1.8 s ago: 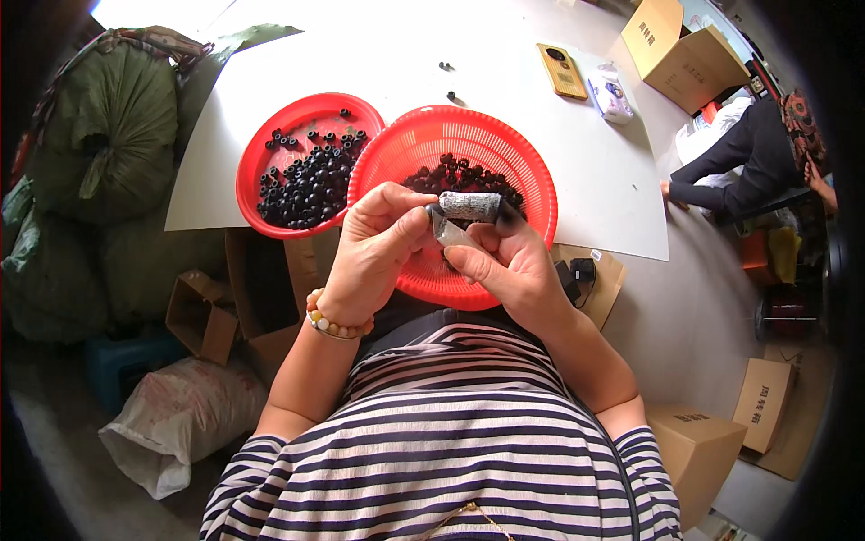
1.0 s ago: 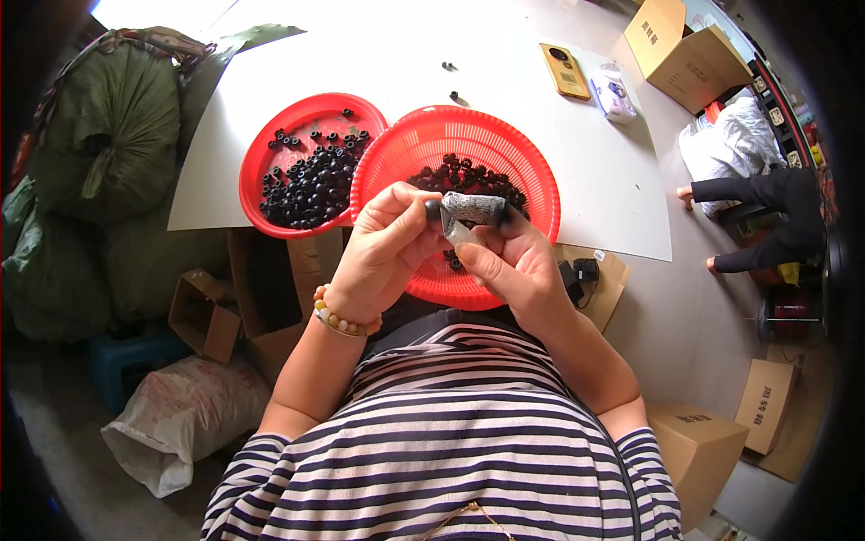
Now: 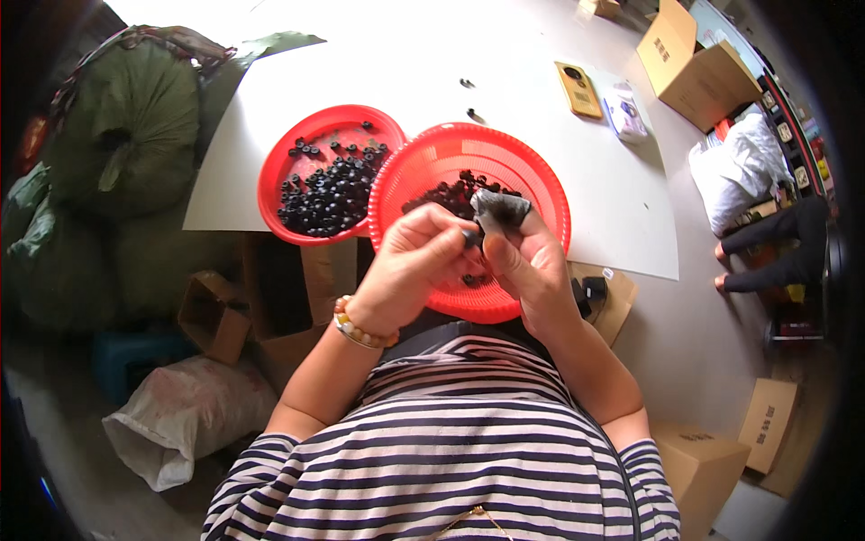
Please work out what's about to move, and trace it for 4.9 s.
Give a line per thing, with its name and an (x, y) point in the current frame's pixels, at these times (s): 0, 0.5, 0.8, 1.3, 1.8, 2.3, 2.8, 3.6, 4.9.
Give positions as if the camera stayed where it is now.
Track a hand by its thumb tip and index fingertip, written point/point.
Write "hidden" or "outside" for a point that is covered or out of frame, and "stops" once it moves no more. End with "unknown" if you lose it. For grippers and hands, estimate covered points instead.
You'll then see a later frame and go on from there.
small metal blade: (489, 225) (510, 218) (508, 221) (520, 222) (528, 220) (522, 219) (523, 223) (463, 253) (475, 247)
small black plastic cap: hidden hidden hidden hidden hidden hidden (445, 291) (444, 227) (450, 230)
left hand: (453, 229)/(463, 231) (375, 187)/(393, 180) (324, 189)/(317, 180) (436, 226)/(432, 216) (490, 288)/(454, 285) (471, 283)/(450, 278) (452, 308)/(458, 293) (431, 230)/(436, 214) (436, 231)/(442, 224)
right hand: (492, 239)/(482, 206) (506, 230)/(505, 213) (506, 231)/(503, 211) (513, 231)/(512, 210) (517, 233)/(521, 215) (513, 228)/(517, 214) (514, 231)/(515, 209) (474, 272)/(465, 232) (491, 264)/(476, 230)

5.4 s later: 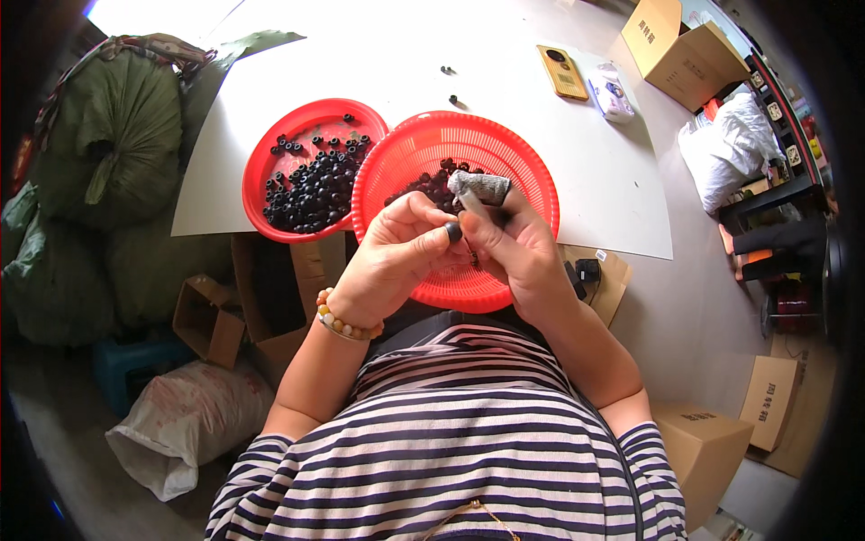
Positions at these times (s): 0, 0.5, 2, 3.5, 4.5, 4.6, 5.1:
small metal blade: (472, 204) (456, 233) (486, 206) (517, 185) (522, 176) (518, 169) (486, 169)
small black plastic cap: (453, 233) (439, 213) hidden hidden hidden hidden hidden
small black plastic cap: hidden hidden hidden hidden (449, 243) (433, 196) (432, 161)
left hand: (439, 228)/(442, 224) (426, 213)/(429, 202) (305, 176)/(309, 174) (448, 318)/(448, 275) (443, 266)/(457, 247) (438, 207)/(446, 198) (426, 164)/(436, 156)
right hand: (476, 217)/(465, 191) (473, 248)/(459, 213) (484, 213)/(479, 201) (505, 195)/(513, 175) (506, 185)/(515, 178) (506, 181)/(513, 170) (492, 188)/(479, 160)

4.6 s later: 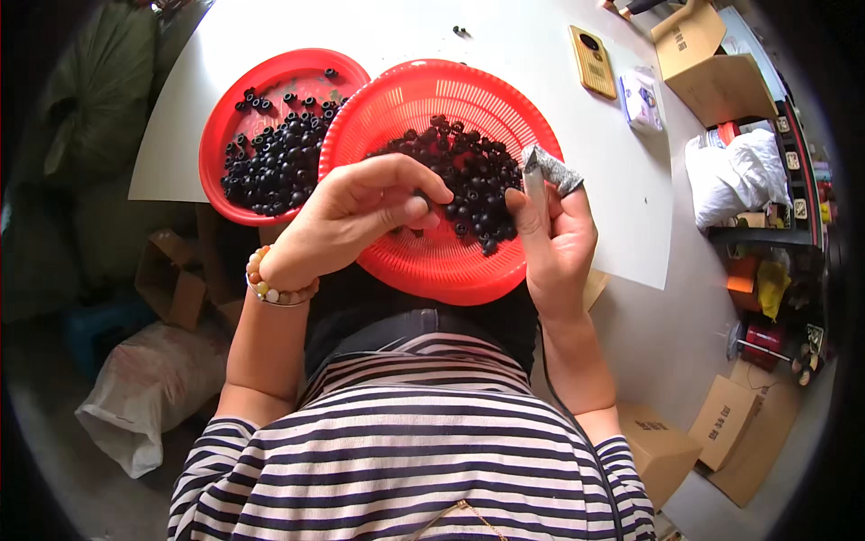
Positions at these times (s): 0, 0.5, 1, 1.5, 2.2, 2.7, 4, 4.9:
small metal blade: (534, 183) (495, 177) (460, 184) (460, 188) (455, 207) (451, 215) (450, 231) (476, 156)
small black plastic cap: (423, 202) (429, 159) (434, 156) (440, 161) (439, 179) (430, 175) (430, 207) (443, 196)
left hand: (427, 216)/(439, 206) (421, 164)/(435, 150) (421, 159)/(424, 149) (421, 158)/(428, 150) (417, 179)/(434, 167) (412, 168)/(433, 166) (412, 181)/(426, 206) (422, 170)/(445, 196)
right hand: (517, 196)/(527, 180) (499, 205)/(488, 161) (470, 210)/(459, 155) (468, 212)/(459, 159) (469, 228)/(456, 181) (468, 234)/(453, 182) (474, 253)/(452, 187) (474, 175)/(465, 148)

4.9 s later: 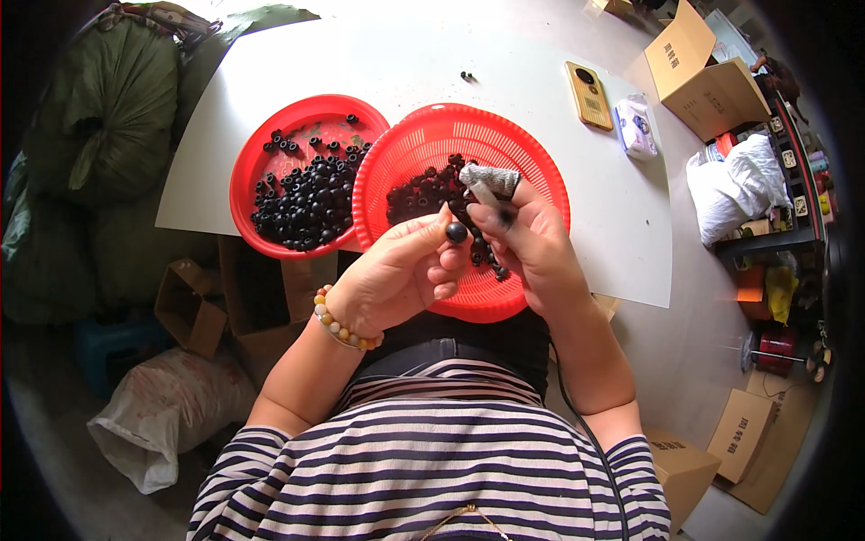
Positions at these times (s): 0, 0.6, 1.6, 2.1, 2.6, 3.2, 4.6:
small metal blade: (484, 195) (497, 210) (530, 212) (529, 209) (538, 207) (513, 219) (475, 245)
small black plastic cap: hidden hidden hidden hidden hidden (443, 203) (457, 220)
left hand: (439, 210)/(459, 231) (288, 173)/(293, 175) (442, 264)/(440, 263) (439, 258)/(438, 258) (453, 263)/(453, 261) (462, 196)/(481, 197) (442, 207)/(458, 210)
right hand: (483, 211)/(474, 188) (496, 225)/(491, 205) (522, 230)/(522, 199) (525, 217)/(519, 199) (532, 219)/(527, 198) (521, 227)/(507, 212) (492, 264)/(479, 224)

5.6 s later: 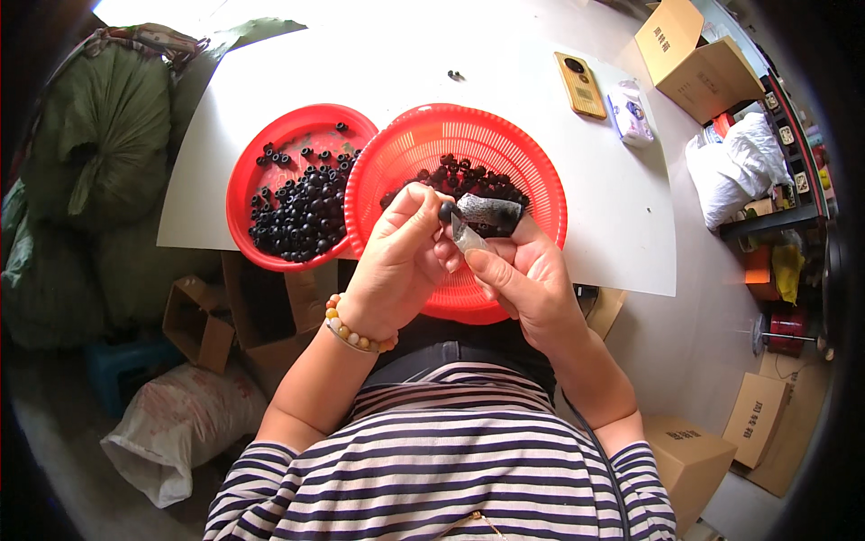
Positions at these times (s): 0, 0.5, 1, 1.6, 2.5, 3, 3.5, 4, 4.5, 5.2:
small metal blade: (466, 238) (465, 237) (470, 232) (490, 191) (461, 233) (461, 231) (479, 221) (495, 214) (530, 199) (514, 198)
small black plastic cap: (447, 212) (449, 219) (451, 218) (456, 224) (448, 211) (449, 209) (430, 209) hidden hidden hidden
left hand: (424, 196)/(445, 200) (431, 203)/(441, 209) (434, 207)/(442, 209) (437, 211)/(445, 216) (433, 207)/(438, 207) (431, 206)/(442, 205) (404, 194)/(425, 193) (284, 180)/(285, 175) (442, 270)/(421, 265) (434, 312)/(436, 287)
right hand: (482, 254)/(470, 213) (482, 258)/(468, 214) (484, 245)/(471, 213) (490, 200)/(480, 185) (479, 251)/(465, 214) (479, 249)/(465, 212) (491, 224)/(473, 208) (503, 219)/(491, 207) (532, 215)/(524, 196) (506, 215)/(514, 199)

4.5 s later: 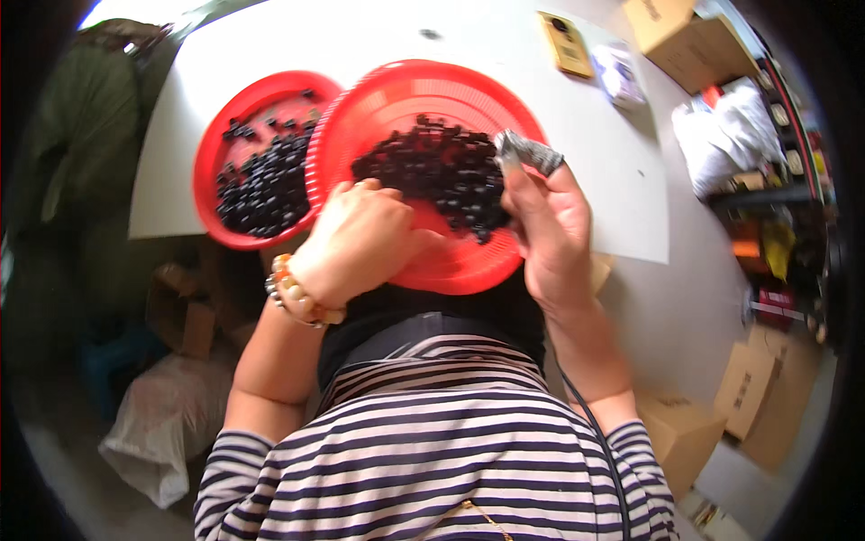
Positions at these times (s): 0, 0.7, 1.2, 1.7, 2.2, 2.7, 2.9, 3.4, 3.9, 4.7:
small metal blade: (510, 157) (492, 157) (475, 195) (421, 230) (419, 230) (416, 228) (416, 226) (412, 225) (424, 211) (416, 217)
small black plastic cap: hidden (414, 260) (396, 200) (387, 199) (398, 196) stops
left hand: (417, 238)/(395, 234) (410, 284)/(411, 257) (404, 215)/(417, 188) (380, 199)/(404, 177) (389, 198)/(405, 176) (386, 197)/(391, 187) (385, 199)/(389, 188) (386, 200)/(378, 195) (376, 187)/(382, 187) (372, 180)/(394, 176)
right hand: (513, 174)/(504, 154) (484, 175)/(492, 157) (484, 214)/(471, 179) (440, 250)/(420, 201) (430, 250)/(419, 202) (428, 250)/(418, 198) (429, 248)/(417, 199) (427, 245)/(415, 192) (437, 230)/(419, 187) (433, 239)/(420, 191)

